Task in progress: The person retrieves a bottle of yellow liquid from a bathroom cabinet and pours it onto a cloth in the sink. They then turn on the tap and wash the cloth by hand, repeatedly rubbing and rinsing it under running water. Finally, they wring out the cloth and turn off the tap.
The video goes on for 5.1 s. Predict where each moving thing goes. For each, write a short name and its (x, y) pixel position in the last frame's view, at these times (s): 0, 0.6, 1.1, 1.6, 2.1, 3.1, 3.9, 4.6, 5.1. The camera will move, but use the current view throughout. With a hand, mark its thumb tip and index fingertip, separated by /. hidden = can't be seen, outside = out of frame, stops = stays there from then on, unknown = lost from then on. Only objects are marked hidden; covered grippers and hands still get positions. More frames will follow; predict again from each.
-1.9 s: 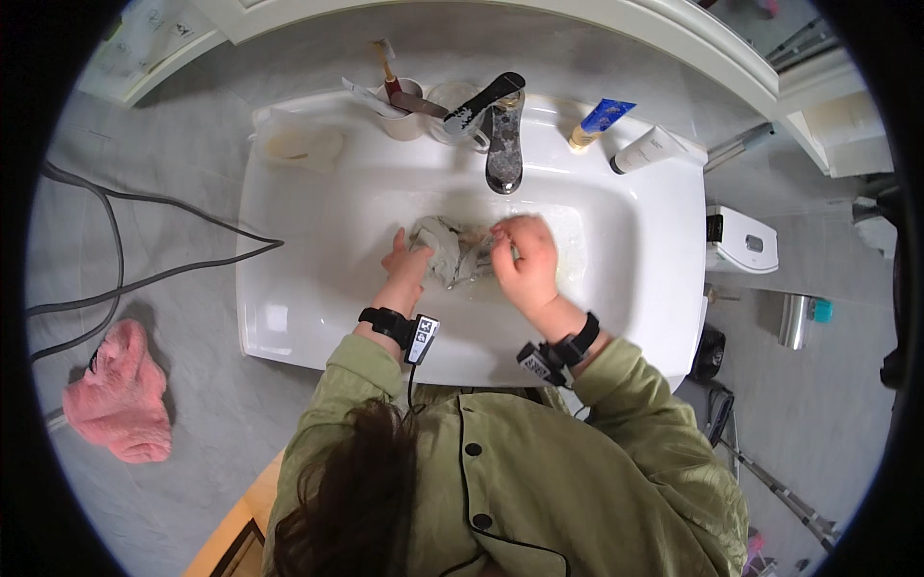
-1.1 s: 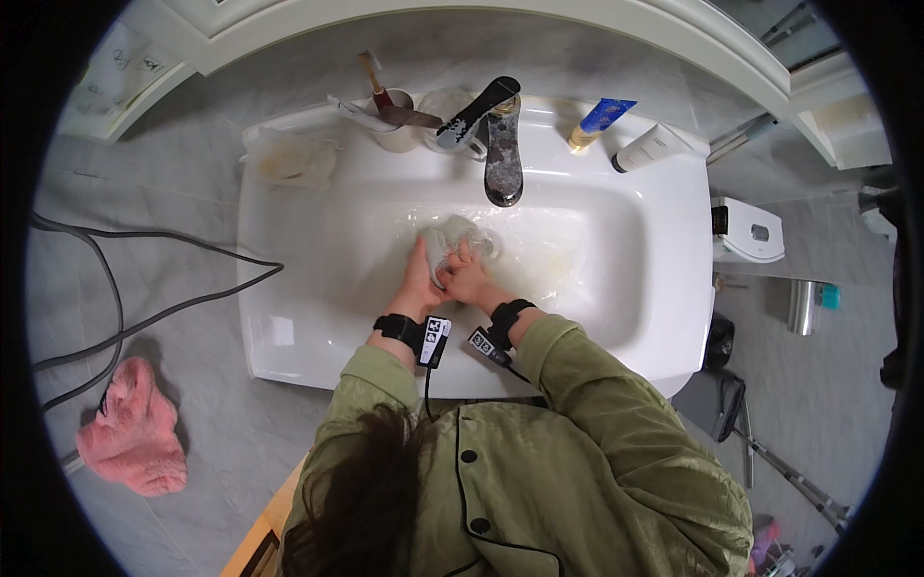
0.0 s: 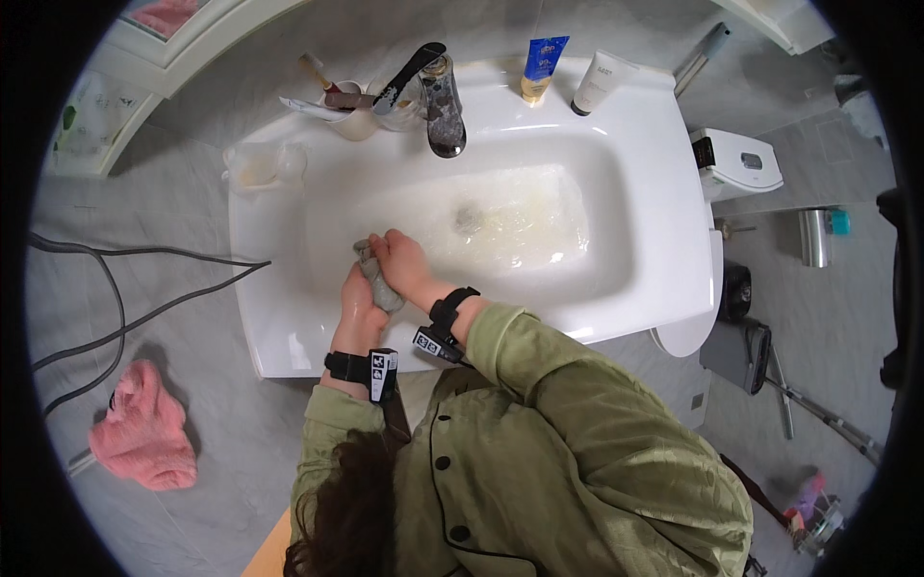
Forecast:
grey cloth: (377, 276) (393, 290) (445, 232) (465, 217) (462, 246) (416, 250) (359, 256) (415, 249) (430, 233)
left hand: (364, 253)/(381, 244) (388, 271)/(396, 257) (435, 222)/(445, 206) (425, 231)/(416, 216) (429, 263)/(439, 235) (410, 251)/(414, 244) (355, 246)/(369, 241) (403, 232)/(419, 238) (388, 199)/(403, 197)
right hand: (373, 237)/(386, 250) (400, 263)/(403, 260) (456, 231)/(442, 200) (509, 220)/(502, 191) (496, 253)/(474, 237) (417, 237)/(425, 229) (377, 239)/(379, 242) (419, 209)/(420, 210) (469, 256)/(468, 243)

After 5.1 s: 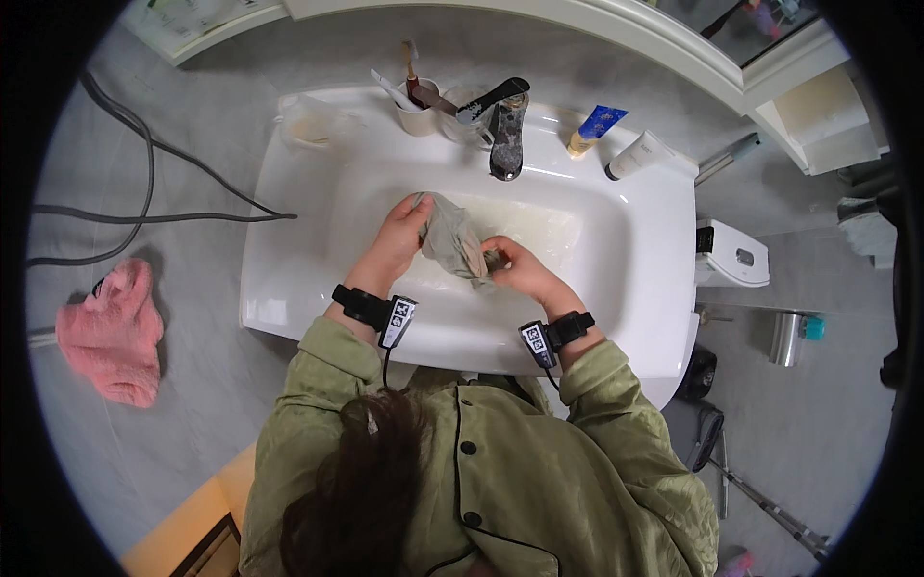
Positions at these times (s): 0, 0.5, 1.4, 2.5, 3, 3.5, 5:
grey cloth: (453, 239) (455, 249) (474, 245) hidden (454, 290) (471, 257) (454, 220)
left hand: (429, 197)/(440, 200) (422, 210)/(409, 213) (448, 222)/(458, 227) (457, 224)/(469, 232) (452, 215)/(469, 224) (468, 218)/(472, 224) (448, 222)/(455, 220)
right hand: (480, 271)/(482, 260) (500, 230)/(497, 239) (498, 209)/(486, 216) (462, 228)/(467, 241) (462, 216)/(468, 234) (497, 223)/(495, 230) (459, 225)/(465, 230)

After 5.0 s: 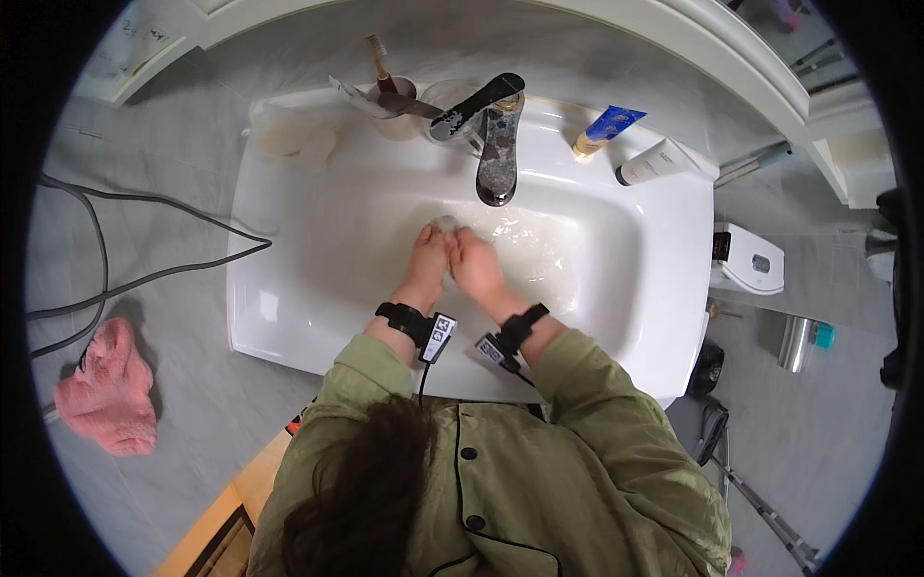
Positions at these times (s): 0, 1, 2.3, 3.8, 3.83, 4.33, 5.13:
grey cloth: (446, 228) (459, 221) (456, 291) (470, 279) (475, 276) (467, 260) (471, 299)
left hand: (441, 229)/(449, 225) (444, 259)/(449, 238) (447, 237)/(459, 235) (462, 262)/(467, 256) (463, 259)/(468, 254) (434, 224)/(441, 224) (462, 228)/(478, 231)
right hand: (451, 236)/(458, 241) (517, 227)/(518, 227) (453, 240)/(462, 247) (502, 259)/(492, 224) (501, 257)/(492, 224) (490, 235)/(490, 225) (476, 227)/(479, 242)

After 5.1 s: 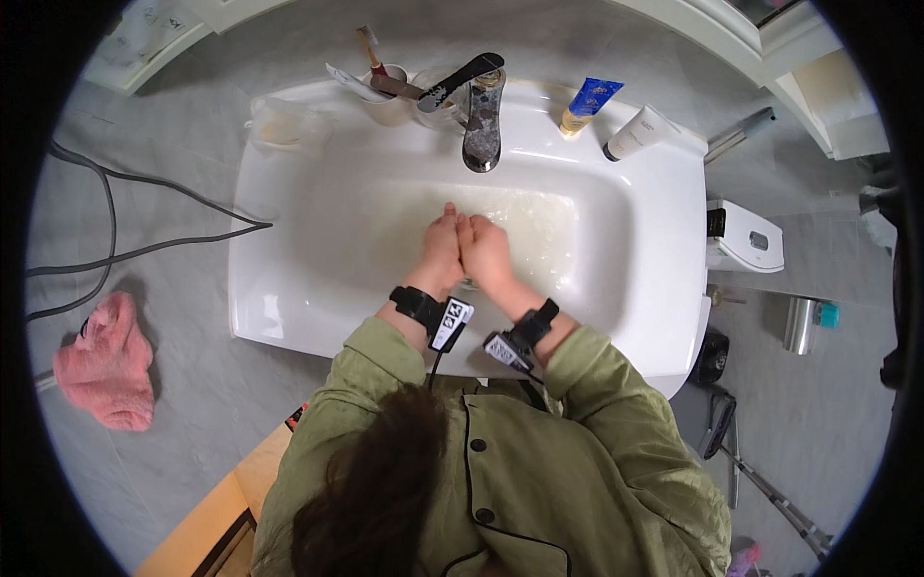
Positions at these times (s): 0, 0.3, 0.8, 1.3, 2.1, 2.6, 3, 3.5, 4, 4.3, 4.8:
grey cloth: (466, 278) (473, 269) (454, 274) (459, 254) (458, 239) (472, 258) (455, 264) (457, 249) (459, 245) (459, 259) (459, 274)
left hand: (456, 209)/(472, 212) (458, 201)/(475, 206) (450, 205)/(466, 212) (424, 208)/(444, 223) (433, 200)/(441, 208) (455, 205)/(468, 209) (454, 195)/(467, 198) (424, 206)/(438, 214) (438, 203)/(448, 209) (451, 208)/(463, 213) (470, 215)/(485, 221)
right hand: (468, 205)/(473, 222) (466, 198)/(469, 216) (452, 201)/(457, 220) (517, 195)/(516, 203) (461, 201)/(464, 204) (455, 193)/(462, 208) (456, 189)/(459, 205) (537, 205)/(531, 212) (472, 202)/(467, 203) (466, 201)/(469, 205) (454, 193)/(462, 209)

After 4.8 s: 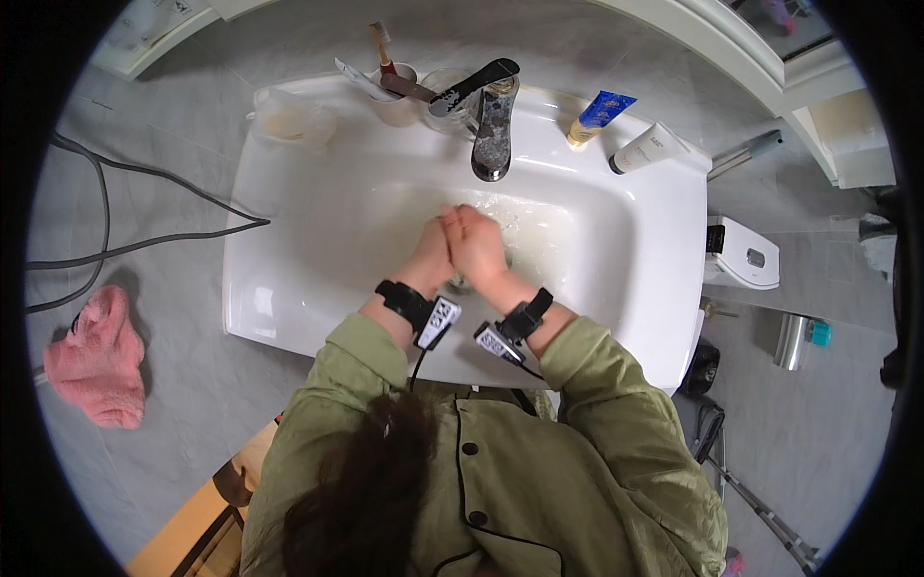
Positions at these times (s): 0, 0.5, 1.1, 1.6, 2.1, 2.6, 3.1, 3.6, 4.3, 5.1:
grey cloth: (458, 280) (472, 248) (467, 271) (484, 253) (463, 276) (463, 265) (463, 257) (477, 231) (443, 232) (465, 243)
left hand: (471, 221)/(486, 227) (457, 198)/(466, 208) (465, 202)/(475, 206) (467, 204)/(483, 212) (461, 222)/(474, 231) (464, 218)/(475, 220) (432, 233)/(422, 245) (434, 227)/(429, 239) (438, 226)/(449, 226) (441, 225)/(458, 236)
right hand: (458, 198)/(464, 214) (488, 209)/(480, 214) (469, 197)/(471, 214) (481, 196)/(483, 212) (464, 231)/(471, 240) (457, 213)/(463, 231) (489, 239)/(508, 228) (505, 210)/(522, 205) (439, 243)/(442, 234) (474, 230)/(492, 212)

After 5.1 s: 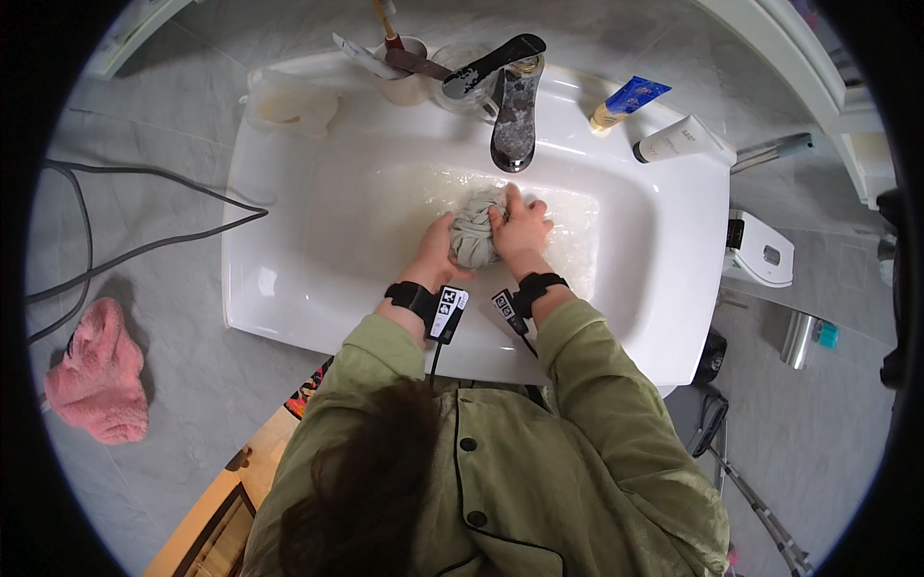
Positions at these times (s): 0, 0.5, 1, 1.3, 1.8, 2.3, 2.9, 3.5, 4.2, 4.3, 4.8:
grey cloth: (476, 228) (449, 214) (465, 235) (465, 233) (432, 210) (438, 224) (425, 268) (407, 252) (503, 203) (511, 197) (493, 191)
left hand: (451, 209)/(469, 220) (436, 202)/(450, 201) (446, 207)/(461, 215) (446, 213)/(458, 223) (422, 184)/(428, 177) (460, 232)/(442, 222) (426, 217)/(420, 225) (378, 210)/(388, 218) (476, 167)/(488, 163) (483, 163)/(492, 157) (476, 174)/(471, 172)
right hand: (486, 214)/(505, 194) (443, 223)/(450, 224) (489, 201)/(499, 208) (484, 224)/(493, 192) (448, 200)/(441, 204) (441, 212)/(428, 213) (425, 225)/(421, 229) (487, 229)/(482, 213) (570, 147)/(554, 149) (552, 170)/(536, 173) (503, 167)/(503, 164)

